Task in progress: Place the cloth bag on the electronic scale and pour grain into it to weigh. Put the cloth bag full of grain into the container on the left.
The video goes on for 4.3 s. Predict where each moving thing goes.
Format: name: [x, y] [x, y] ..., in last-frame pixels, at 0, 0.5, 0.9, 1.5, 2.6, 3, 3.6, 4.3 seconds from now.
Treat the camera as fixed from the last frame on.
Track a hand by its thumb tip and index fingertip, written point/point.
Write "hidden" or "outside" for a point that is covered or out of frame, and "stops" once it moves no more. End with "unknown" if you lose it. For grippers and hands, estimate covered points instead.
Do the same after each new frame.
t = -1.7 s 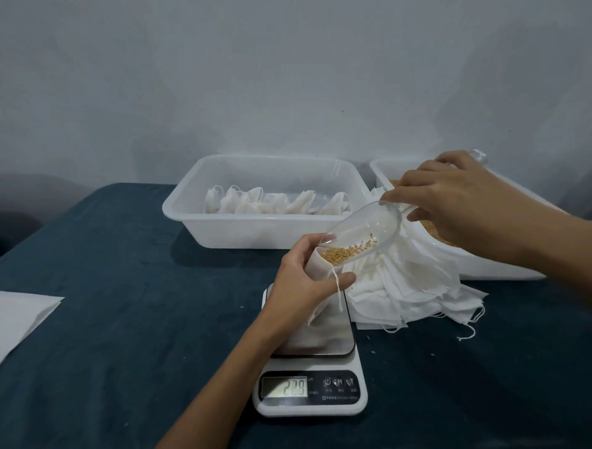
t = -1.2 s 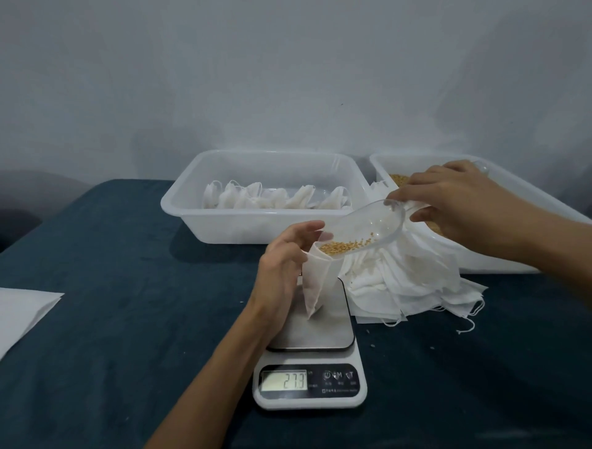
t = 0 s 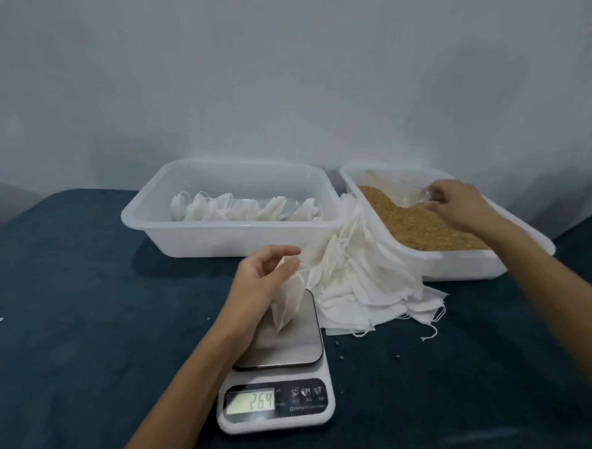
clear plastic scoop: [403, 191] [410, 232] stops
white drawstring cloth bag: [287, 296] [289, 297] [294, 289] [288, 252] [305, 255] [342, 245] [313, 236] hidden
left hand: [296, 259]/[302, 252] [299, 261]/[308, 261] [291, 249]/[299, 245] [264, 229]/[272, 235] [274, 254]/[279, 256] [305, 259]/[307, 275] [301, 208]/[303, 221] [297, 184]/[292, 186]
right hand: [425, 203]/[425, 200] [434, 242]/[435, 232] [303, 228]/[300, 214] [280, 256]/[277, 251] [307, 257]/[322, 265] [330, 223]/[350, 249] [291, 240]/[310, 239] [369, 242]/[367, 240]

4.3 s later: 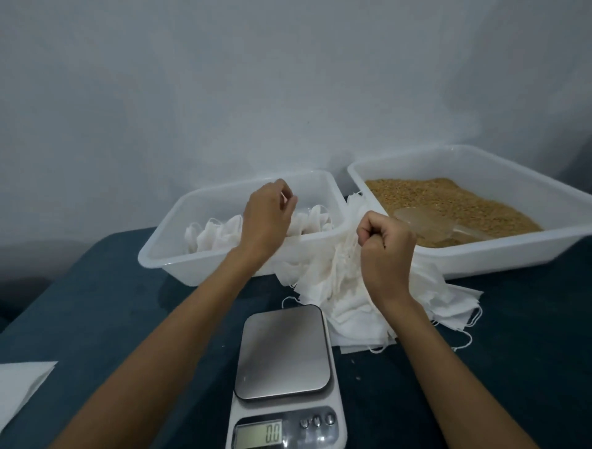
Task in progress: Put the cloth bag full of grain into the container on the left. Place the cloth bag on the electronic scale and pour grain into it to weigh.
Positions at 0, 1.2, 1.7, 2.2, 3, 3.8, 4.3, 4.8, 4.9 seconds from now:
white drawstring cloth bag: hidden [280, 251] [278, 263] [279, 262] [279, 265] [274, 260] [278, 263] [284, 255] [283, 255]
left hand: [292, 197]/[288, 200] [270, 254]/[276, 256] [263, 266]/[272, 264] [268, 268]/[270, 276] [275, 286]/[268, 287] [268, 265]/[268, 273] [266, 259]/[263, 247] [261, 265]/[257, 256] [260, 266]/[255, 256]
right hand: [371, 249]/[366, 247] [294, 242]/[290, 240] [295, 266]/[304, 285] [297, 261]/[292, 262] [292, 256]/[288, 266] [298, 261]/[280, 263] [294, 248]/[288, 247] [305, 236]/[306, 243] [301, 237]/[302, 254]

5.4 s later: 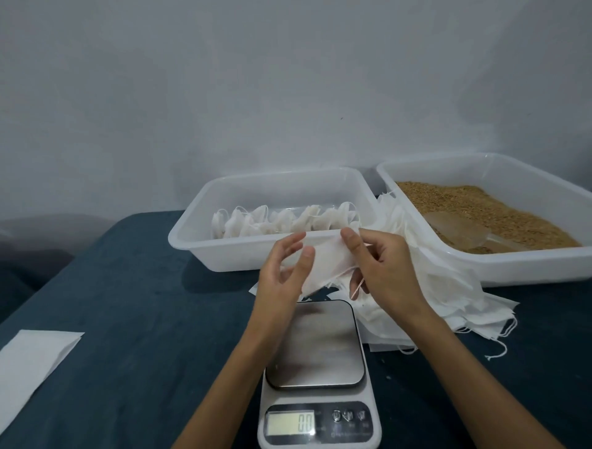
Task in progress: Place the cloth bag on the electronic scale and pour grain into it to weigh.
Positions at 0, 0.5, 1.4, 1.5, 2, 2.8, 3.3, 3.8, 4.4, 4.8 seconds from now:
clear plastic scoop: [462, 230] [462, 230] [463, 231] [467, 224] [480, 222] [470, 235] [470, 213] [403, 215] [375, 247] [364, 246]
white drawstring cloth bag: [327, 262] [324, 279] [318, 282] [317, 281] [314, 279] [311, 278] [314, 280] [321, 284] [322, 287] [318, 289]
left hand: [318, 252]/[311, 233] [336, 291]/[344, 263] [348, 277]/[347, 263] [347, 275]/[346, 262] [346, 274]/[343, 266] [339, 275]/[339, 263] [343, 281]/[339, 266] [352, 283]/[347, 269] [351, 284]/[346, 271] [353, 282]/[346, 263]
right hand: [346, 226]/[338, 254] [360, 201]/[326, 261] [492, 246]/[507, 238] [505, 238]/[515, 235] [531, 228]/[524, 222] [505, 228]/[492, 221] [522, 225]/[509, 222] [446, 222]/[430, 214] [431, 229]/[400, 215] [424, 221]/[392, 209]

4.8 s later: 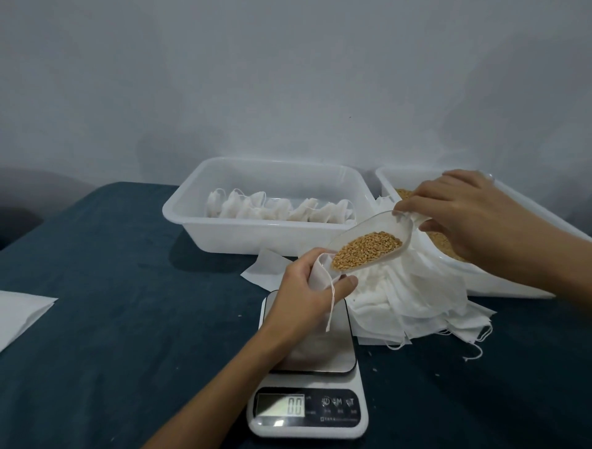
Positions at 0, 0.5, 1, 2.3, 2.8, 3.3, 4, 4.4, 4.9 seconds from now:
clear plastic scoop: [374, 241] [373, 240] [371, 242] [365, 243] [365, 244] [364, 243] [364, 241] stops
left hand: [356, 275]/[350, 256] [357, 278]/[349, 258] [357, 279]/[346, 257] [361, 283]/[342, 246] [360, 284]/[341, 246] [359, 285]/[341, 245] stops

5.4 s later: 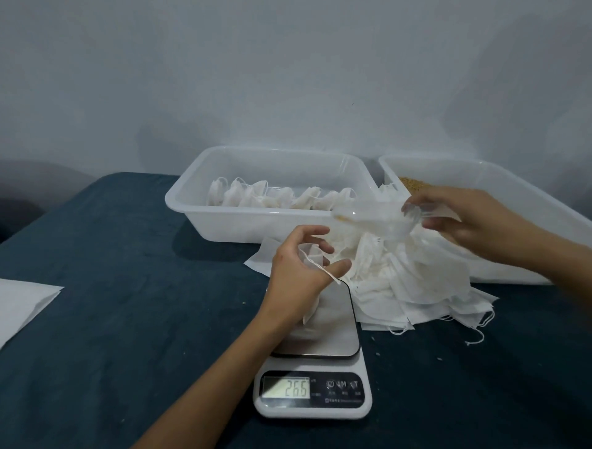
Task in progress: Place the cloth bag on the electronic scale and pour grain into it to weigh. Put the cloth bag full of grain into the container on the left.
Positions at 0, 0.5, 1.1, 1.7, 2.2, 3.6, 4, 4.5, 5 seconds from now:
clear plastic scoop: [379, 218] [462, 227] [460, 229] stops
white drawstring cloth bag: [311, 280] [308, 281] [311, 281] [317, 266] [327, 251] [298, 193] stops
white drawstring cloth bag: [264, 257] [264, 257] [264, 257] [264, 257] [264, 257] [264, 257] [295, 255] [329, 253] [337, 261]
left hand: [348, 263]/[331, 232] [346, 264]/[333, 234] [347, 264]/[334, 236] [348, 265]/[331, 232] [339, 248]/[338, 265] [306, 250]/[289, 260] [297, 252]/[291, 257] [342, 234]/[346, 229] [346, 241]/[344, 233]
right hand: [422, 225]/[407, 215] [488, 234]/[494, 233] [405, 194]/[411, 201] [322, 251]/[325, 259] [371, 203]/[381, 200] [418, 196]/[398, 207] [400, 205]/[383, 219] [346, 249]/[345, 248] [342, 255]/[351, 250]

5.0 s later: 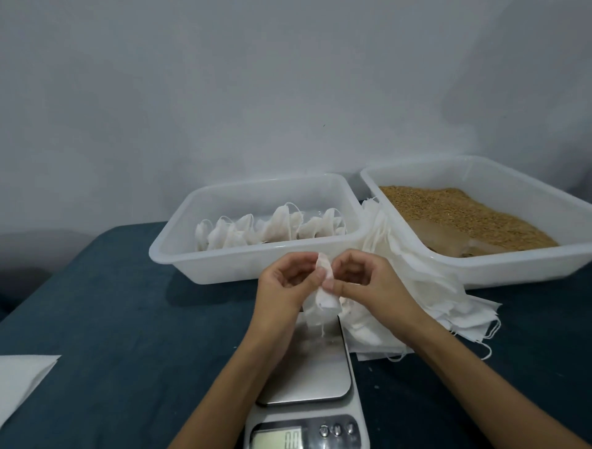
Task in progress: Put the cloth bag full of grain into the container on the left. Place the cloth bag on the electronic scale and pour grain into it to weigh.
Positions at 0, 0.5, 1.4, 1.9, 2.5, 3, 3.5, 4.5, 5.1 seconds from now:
white drawstring cloth bag: [322, 291] [320, 293] [326, 287] [328, 284] [336, 269] [322, 276] [331, 265] [332, 284] [327, 300]
left hand: [325, 270]/[322, 262] [327, 275]/[320, 261] [331, 275]/[324, 256] [332, 279]/[326, 257] [306, 260]/[312, 253] [319, 267]/[315, 279] [302, 259]/[310, 267] [340, 297]/[341, 259] [353, 306]/[347, 276]
right hand: [322, 286]/[332, 279] [327, 269]/[332, 269] [328, 267]/[342, 263] [335, 266]/[349, 264] [339, 255]/[333, 255] [340, 258]/[344, 256] [349, 248]/[348, 269] [364, 238]/[322, 269] [319, 211]/[328, 269]

